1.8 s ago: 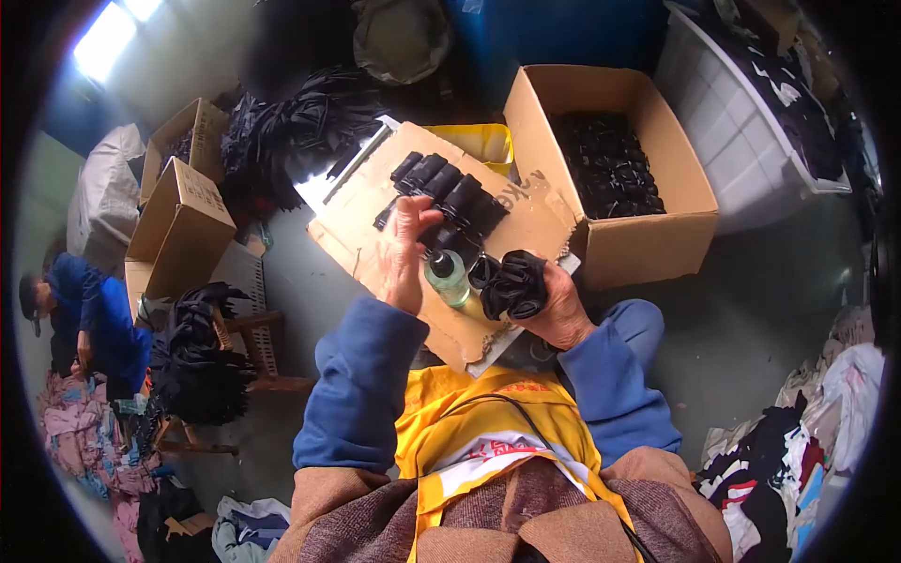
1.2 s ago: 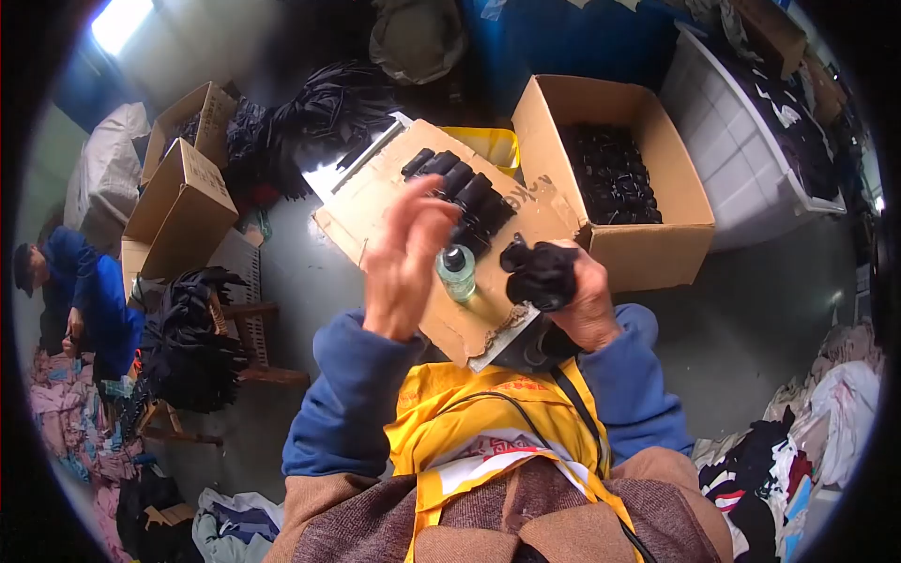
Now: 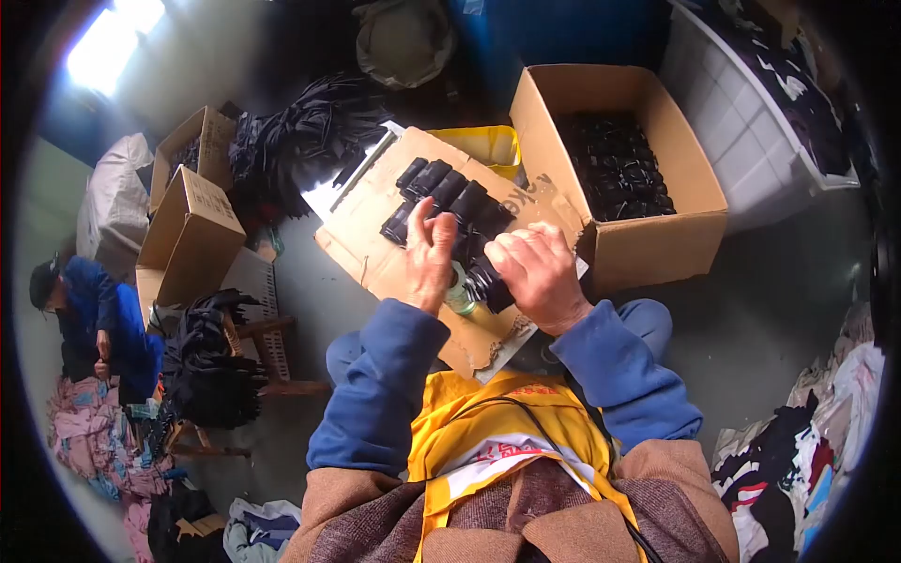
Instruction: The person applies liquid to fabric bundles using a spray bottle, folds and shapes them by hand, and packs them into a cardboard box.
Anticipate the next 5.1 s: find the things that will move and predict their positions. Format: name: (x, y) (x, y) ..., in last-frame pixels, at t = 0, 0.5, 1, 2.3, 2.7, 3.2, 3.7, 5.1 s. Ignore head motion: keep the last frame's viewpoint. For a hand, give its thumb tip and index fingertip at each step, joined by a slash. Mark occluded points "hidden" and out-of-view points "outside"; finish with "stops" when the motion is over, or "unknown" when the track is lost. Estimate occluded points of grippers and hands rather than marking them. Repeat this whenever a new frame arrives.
black fabric bundle: (489, 279) (565, 301) hidden (480, 247) (500, 245) (544, 349) (554, 363) (681, 170)
left hand: (442, 210)/(435, 201) (551, 368)/(542, 288) (554, 364)/(533, 280) (440, 227)/(442, 205) (396, 219)/(391, 204) (591, 350)/(593, 295) (601, 391)/(598, 351) (560, 339)/(553, 328)
right hand: (504, 262)/(496, 244) (511, 342)/(519, 285) (492, 364)/(497, 326) (490, 243)/(485, 224) (494, 276)/(511, 240) (527, 379)/(540, 339) (544, 394)/(563, 343) (684, 173)/(682, 154)

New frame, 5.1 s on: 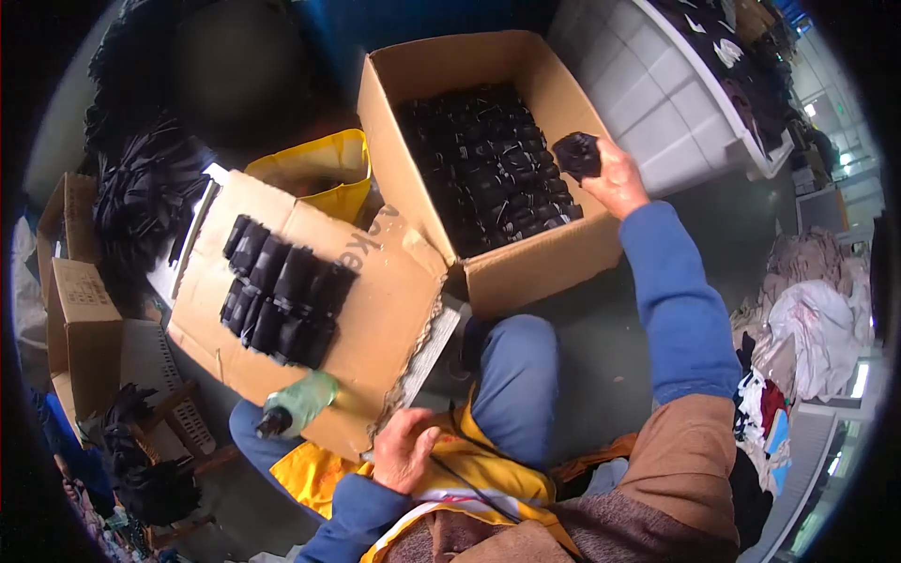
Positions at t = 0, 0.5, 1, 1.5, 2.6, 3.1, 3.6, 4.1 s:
black fabric bundle: (577, 156) (529, 172) (522, 171) (523, 171) (523, 171) hidden hidden hidden
left hand: (436, 430)/(427, 415) (417, 400)/(415, 395) (409, 392)/(412, 395) (408, 394)/(412, 395) (428, 425)/(425, 403) (322, 452)/(318, 441) (228, 350)/(208, 333) (243, 315)/(227, 292)
right hand: (583, 175)/(581, 149) (537, 193)/(518, 183) (528, 195)/(508, 188) (540, 192)/(514, 179) (537, 195)/(533, 179) (429, 356)/(423, 318) (338, 354)/(348, 323) (287, 336)/(257, 322)

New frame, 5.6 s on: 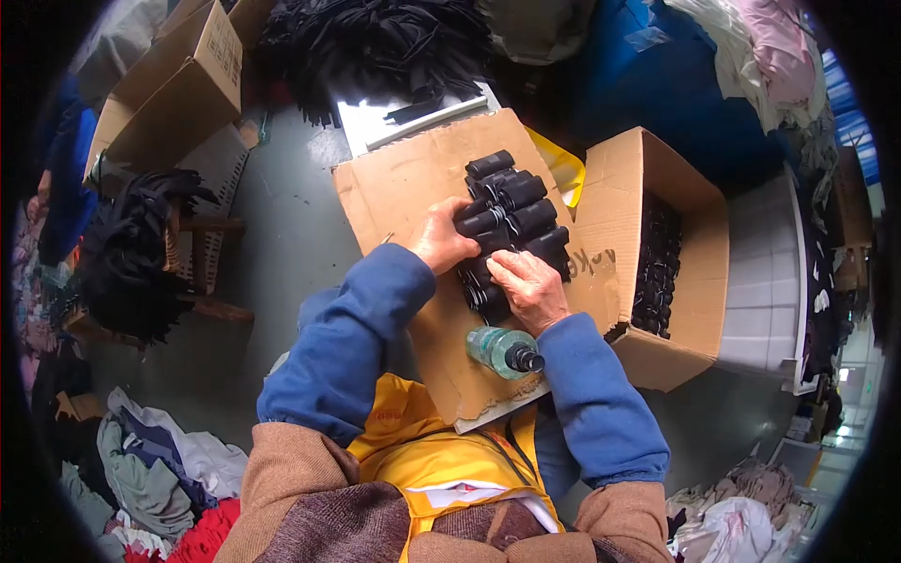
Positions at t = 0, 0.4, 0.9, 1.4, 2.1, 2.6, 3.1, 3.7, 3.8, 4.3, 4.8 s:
black fabric bundle: (479, 222) (460, 208) (393, 278) (428, 451) (510, 423) (497, 414) (488, 415) (584, 388) (605, 367) (633, 278) (621, 281)
green spray bottle with black cap: (504, 350) (504, 350) (504, 350) (504, 350) (504, 350) (504, 350) (504, 350) (466, 337) (441, 318) (437, 295) (444, 297)
left hand: (474, 245)/(468, 205) (459, 227)/(451, 195) (389, 296)/(401, 264) (431, 447)/(448, 430) (471, 426)/(473, 386) (475, 426)/(477, 400) (464, 421)/(464, 388) (485, 355)/(470, 316) (462, 337)/(446, 299) (460, 313)/(438, 270) (463, 309)/(442, 265)
right hand: (497, 279)/(492, 262) (497, 280)/(493, 265) (567, 327)/(586, 308) (445, 451)/(428, 426) (483, 438)/(501, 408) (461, 431)/(487, 400) (465, 422)/(491, 402) (556, 393)/(577, 376) (579, 370)/(596, 356) (639, 287)/(643, 272) (631, 275)/(628, 276)

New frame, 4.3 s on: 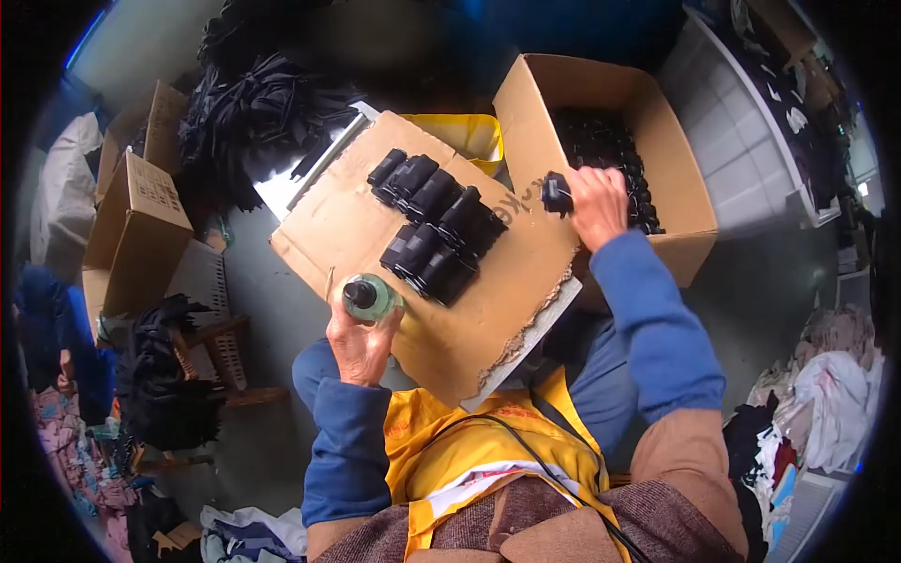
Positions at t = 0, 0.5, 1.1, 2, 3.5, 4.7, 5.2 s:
black fabric bundle: (562, 194) (557, 202) (541, 270) (509, 310) (421, 292) (434, 322) (441, 325)
green spray bottle with black cap: (369, 300) (371, 299) (374, 305) (395, 338) (409, 346) stops
left hand: (397, 306)/(361, 279) (394, 301)/(355, 274) (398, 309)/(352, 279) (431, 349)/(382, 321) (359, 261)/(366, 257) (360, 284)/(371, 276) (442, 268)/(413, 239)
right hand: (573, 199)/(566, 183) (563, 193)/(561, 195) (563, 268)/(544, 257) (525, 306)/(519, 298) (446, 290)/(430, 269) (457, 305)/(451, 288) (446, 297)/(442, 289)

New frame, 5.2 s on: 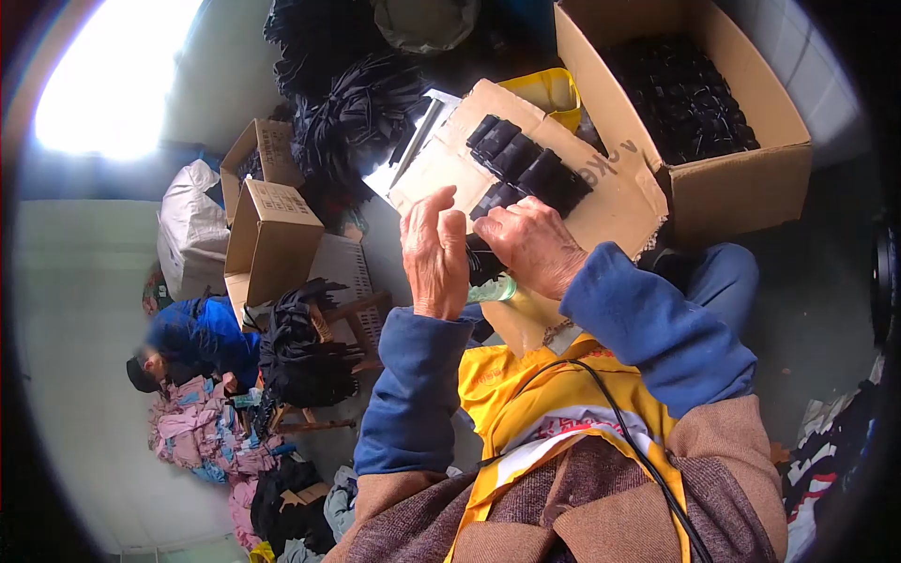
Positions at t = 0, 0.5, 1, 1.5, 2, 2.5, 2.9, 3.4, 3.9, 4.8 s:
black fabric bundle: (483, 259) (497, 265) (503, 259) (497, 257) (491, 256) (495, 247) (509, 254) (510, 259) (511, 264) (483, 270)
left hand: (452, 207)/(447, 191) (485, 215)/(439, 175) (378, 214)/(373, 185) (556, 298)/(545, 235) (429, 207)/(430, 192) (451, 206)/(451, 196) (407, 209)/(400, 186) (568, 259)/(544, 215) (424, 207)/(426, 198) (419, 208)/(428, 204)
right hand: (494, 236)/(489, 229) (500, 239)/(494, 235) (506, 265)/(507, 239) (504, 295)/(498, 264) (502, 264)/(491, 234) (499, 257)/(490, 228) (506, 266)/(508, 228) (542, 264)/(502, 236) (504, 276)/(494, 250) (488, 251)/(474, 243)

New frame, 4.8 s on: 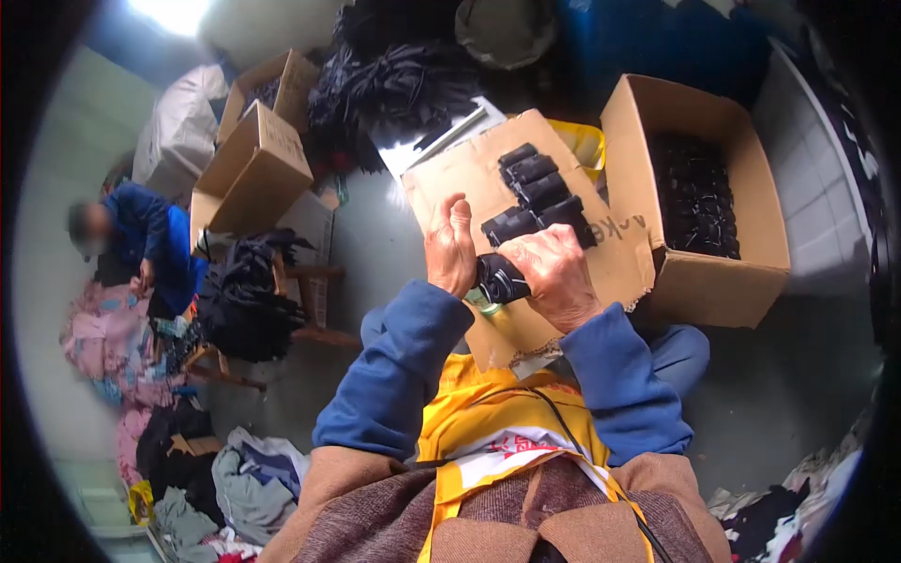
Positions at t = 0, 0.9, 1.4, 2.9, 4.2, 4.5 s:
black fabric bundle: (503, 277) (512, 285) (520, 281) hidden (579, 319) (543, 275)
left hand: (467, 198)/(464, 199) (483, 206)/(488, 187) (533, 220)/(520, 187) (592, 376)/(598, 320) (530, 268)/(521, 204) (476, 208)/(477, 199)
right hand: (517, 261)/(509, 250) (525, 271)/(524, 256) (522, 260)/(518, 254) (543, 356)/(556, 322) (547, 340)/(560, 313) (519, 296)/(530, 268)

